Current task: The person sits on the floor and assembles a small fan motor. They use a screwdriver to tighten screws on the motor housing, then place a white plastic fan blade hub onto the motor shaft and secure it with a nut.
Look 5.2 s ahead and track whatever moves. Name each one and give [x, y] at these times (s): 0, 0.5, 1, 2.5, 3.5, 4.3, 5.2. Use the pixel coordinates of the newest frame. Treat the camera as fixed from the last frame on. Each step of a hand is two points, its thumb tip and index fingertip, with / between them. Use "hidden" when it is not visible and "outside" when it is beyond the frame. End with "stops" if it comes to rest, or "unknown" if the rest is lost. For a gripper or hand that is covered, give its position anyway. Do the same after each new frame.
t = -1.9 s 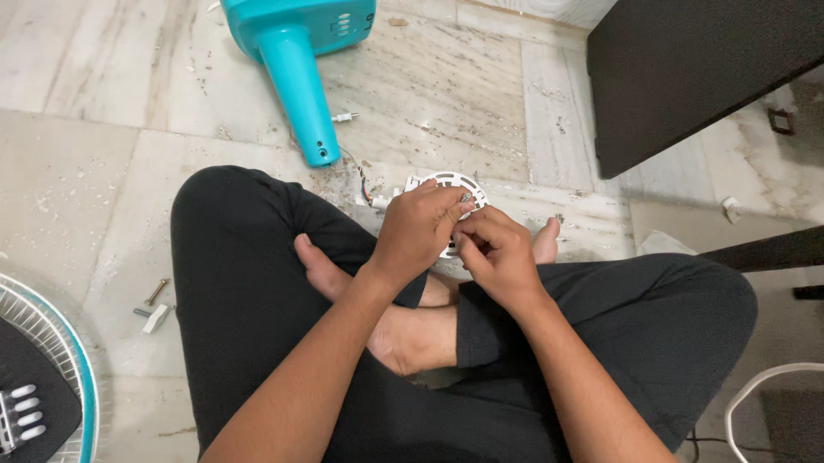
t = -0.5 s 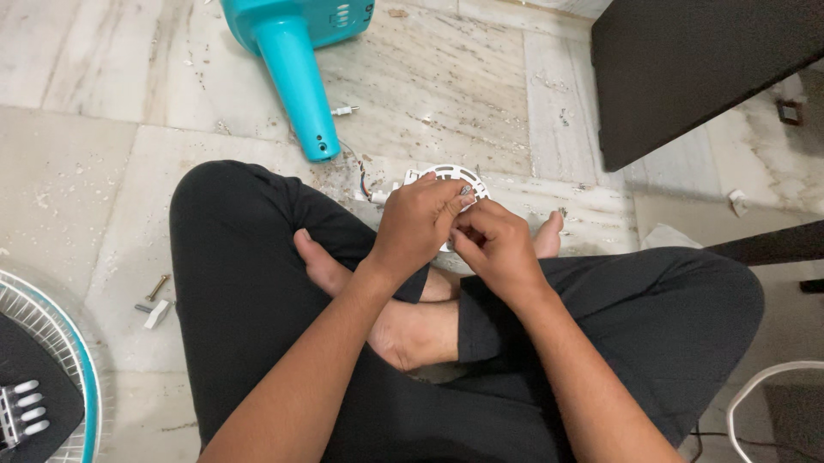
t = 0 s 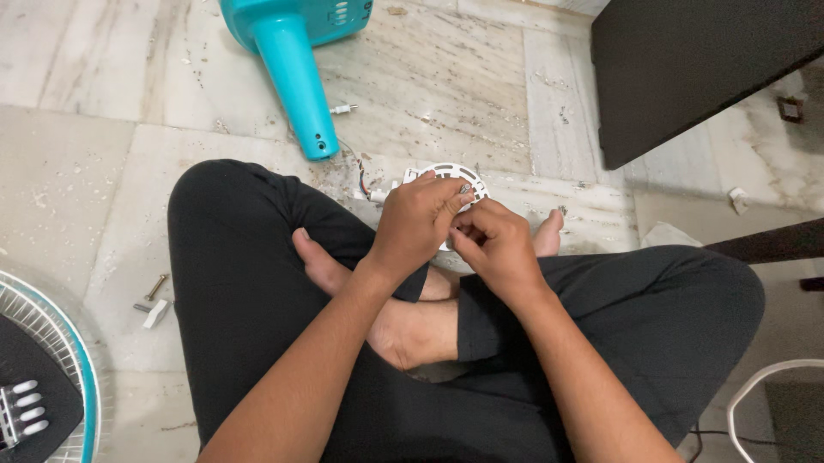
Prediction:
right hand: [452, 234]/[456, 225] [453, 234]/[457, 226] [457, 234]/[454, 226] [453, 236]/[454, 226] [450, 236]/[455, 225] [460, 229]/[455, 220] [493, 205]/[497, 189]

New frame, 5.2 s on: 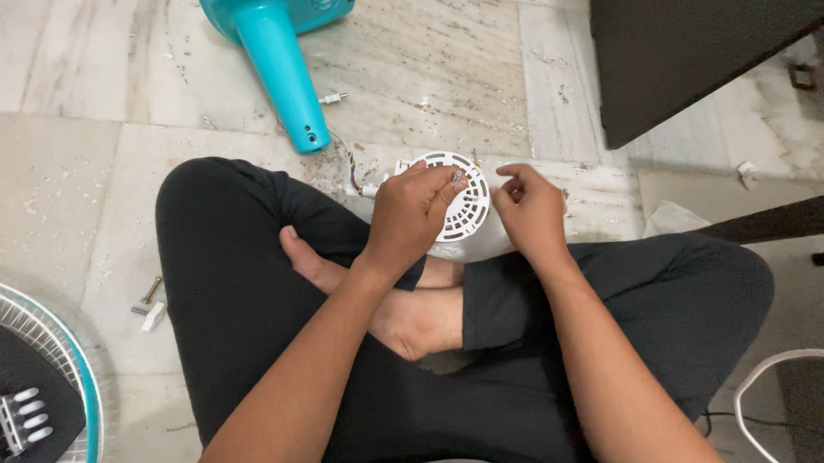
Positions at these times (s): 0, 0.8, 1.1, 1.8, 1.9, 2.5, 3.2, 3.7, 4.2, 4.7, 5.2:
yellow-handled screwdriver: hidden [511, 157] [548, 178] [493, 197] [488, 198] [481, 198] [472, 199] [470, 204] [463, 203] [454, 207] [447, 217]
right hand: [495, 194]/[499, 177] [528, 165]/[527, 154] [598, 163]/[590, 155] [505, 184]/[511, 176] [498, 185]/[504, 175] [481, 189]/[491, 178] [464, 204]/[470, 169] [462, 209]/[478, 180] [468, 209]/[466, 182] [463, 209]/[455, 187] [455, 229]/[450, 205]

